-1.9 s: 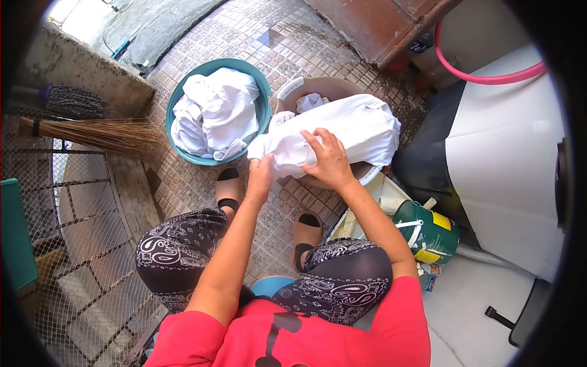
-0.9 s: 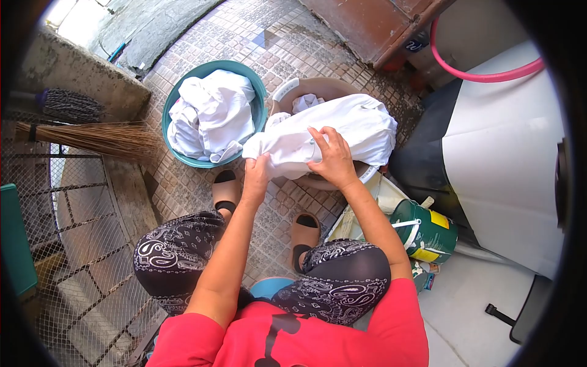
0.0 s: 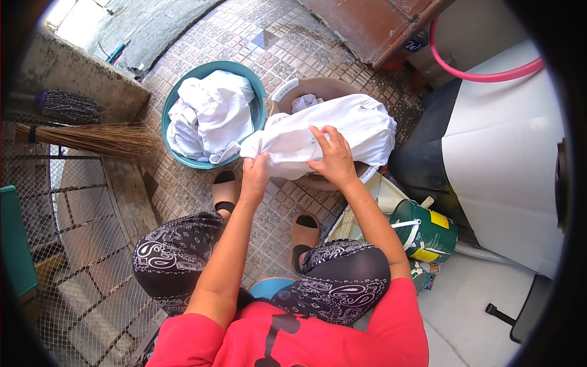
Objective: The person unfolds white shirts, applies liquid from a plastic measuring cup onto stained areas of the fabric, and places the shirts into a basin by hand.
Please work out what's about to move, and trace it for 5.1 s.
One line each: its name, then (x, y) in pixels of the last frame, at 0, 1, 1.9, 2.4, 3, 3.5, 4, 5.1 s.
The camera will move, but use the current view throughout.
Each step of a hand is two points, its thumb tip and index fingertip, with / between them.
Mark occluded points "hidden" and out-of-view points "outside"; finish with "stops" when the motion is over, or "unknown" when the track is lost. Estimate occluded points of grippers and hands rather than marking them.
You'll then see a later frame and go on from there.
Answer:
plain white shirt: (326, 125) (328, 131) (329, 133) (330, 133) (340, 132) (338, 128) (336, 84) (418, 102)
clear plastic measuring cup: (310, 148) (327, 157) (322, 155) (343, 175) (321, 207) (328, 209) hidden hidden
right hand: (312, 161)/(312, 128) (326, 168)/(332, 136) (323, 168)/(324, 136) (333, 192)/(354, 163) (315, 218)/(328, 193) (377, 170)/(391, 161) (443, 103)/(443, 99) unknown

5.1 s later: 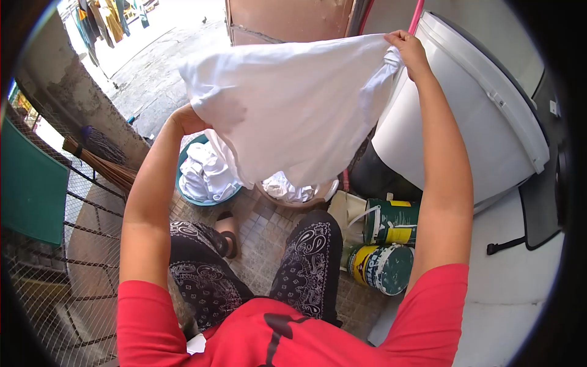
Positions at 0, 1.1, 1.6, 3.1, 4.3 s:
plain white shirt: (293, 106) (287, 89) (283, 89) (275, 110) (282, 135)
left hand: (210, 89)/(222, 82) (171, 44)/(181, 32) (175, 38)/(184, 30) (214, 52)/(215, 40) (223, 156)/(227, 154)
right hand: (385, 35)/(386, 39) (400, 43)/(398, 40) (397, 23)/(395, 22) (319, 9)/(323, 11) (315, 56)/(314, 55)

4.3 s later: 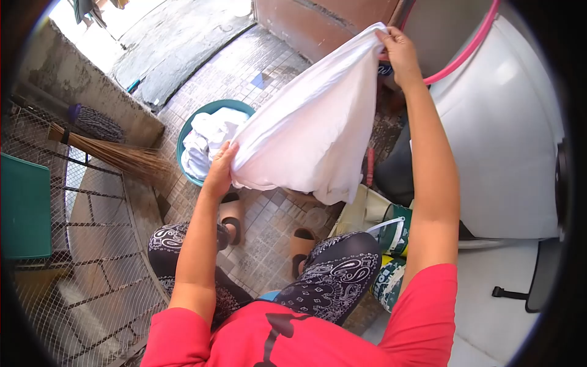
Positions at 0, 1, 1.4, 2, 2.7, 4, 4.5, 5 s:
plain white shirt: (316, 128) (297, 156) (299, 154) (293, 144) (292, 145) (290, 151) (275, 103) (192, 98)
clear plastic measuring cup: (316, 218) (318, 218) (315, 223) (287, 162) (283, 172) (305, 170) (313, 216) (314, 218)
left hand: (235, 145)/(240, 140) (255, 175)/(257, 172) (269, 178)/(267, 172) (262, 170)/(257, 166) (257, 169)/(253, 169) (254, 169)/(249, 168) (219, 36)/(217, 20) outside
right hand: (374, 33)/(371, 31) (312, 229)/(329, 209) (313, 234)/(323, 210) (294, 176)/(290, 146) (287, 184)/(281, 157) (303, 183)/(307, 152) (312, 227)/(319, 200) (314, 228)/(321, 206)

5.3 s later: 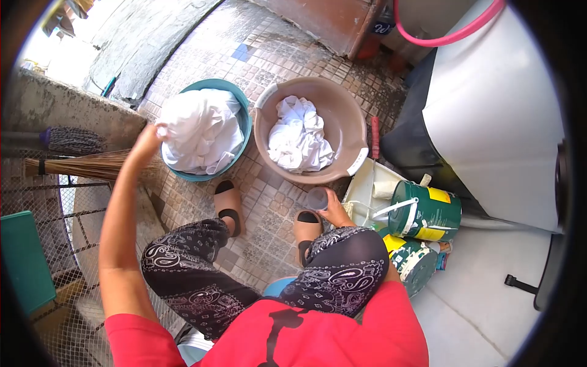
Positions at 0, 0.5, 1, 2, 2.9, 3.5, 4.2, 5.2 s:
plain white shirt: (195, 124) (182, 129) stops
white shirt with brown stains: (299, 135) (299, 135) (302, 126) (311, 76) (296, 152) (291, 155) (302, 74) (307, 131)
left hand: (165, 131)/(162, 126) (191, 169)/(188, 137) (214, 176)/(210, 154) outside (247, 207)/(251, 204) (248, 212)/(249, 207) (193, 45)/(181, 38) (247, 168)/(243, 164)
right hand: (319, 210)/(325, 187) (315, 170)/(318, 158) (303, 109)/(301, 105) (434, 38)/(444, 32) (356, 193)/(351, 189) (355, 187)/(355, 179) (418, 55)/(422, 56) (314, 218)/(333, 193)

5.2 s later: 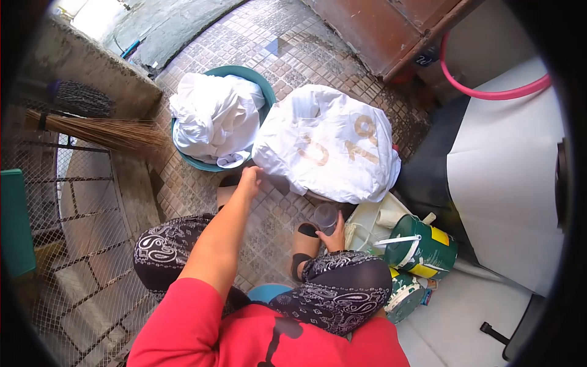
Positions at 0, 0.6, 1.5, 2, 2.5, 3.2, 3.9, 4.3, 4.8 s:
clear plastic measuring cup: (326, 217) (325, 226) (308, 139) (299, 134) (278, 129) (276, 123) (274, 131) (303, 135) (301, 123)
left hand: (261, 168)/(256, 162) (254, 153)/(254, 149) (260, 148)/(262, 149) (260, 140)/(261, 134) (253, 146)/(257, 116) (260, 145)/(261, 115) unknown
right hand: (317, 232)/(340, 211) (321, 236)/(338, 213) (306, 156)/(317, 124) (300, 151)/(305, 120) (281, 145)/(284, 113) (280, 137)/(278, 106) (280, 147)/(278, 115) (305, 149)/(310, 119) (302, 136)/(305, 107)

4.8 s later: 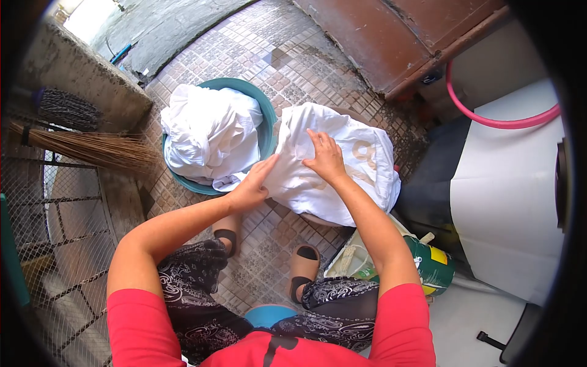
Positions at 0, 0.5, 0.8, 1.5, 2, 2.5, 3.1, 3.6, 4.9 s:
white shirt with brown stains: (332, 164) (331, 165) (329, 166) (328, 167) (328, 167) (326, 166) (327, 168) (330, 174) (320, 177)
clear plastic measuring cup: (305, 147) (312, 147) (344, 141) (329, 162) (328, 154) (326, 162) (357, 169) (382, 175) (314, 165)
left hand: (261, 189)/(278, 154) (259, 183)/(278, 147) (252, 177)/(269, 141) (255, 172)/(271, 129) (256, 172)/(271, 133) (254, 173)/(269, 131) (250, 174)/(262, 143) (250, 215)/(254, 212) (246, 156)/(250, 158)
right hand: (304, 160)/(309, 129) (309, 161)/(319, 132) (336, 151)/(355, 128) (331, 176)/(336, 148) (329, 171)/(336, 139) (329, 176)/(331, 147) (356, 182)/(364, 155) (367, 180)/(386, 164) (313, 178)/(325, 144)

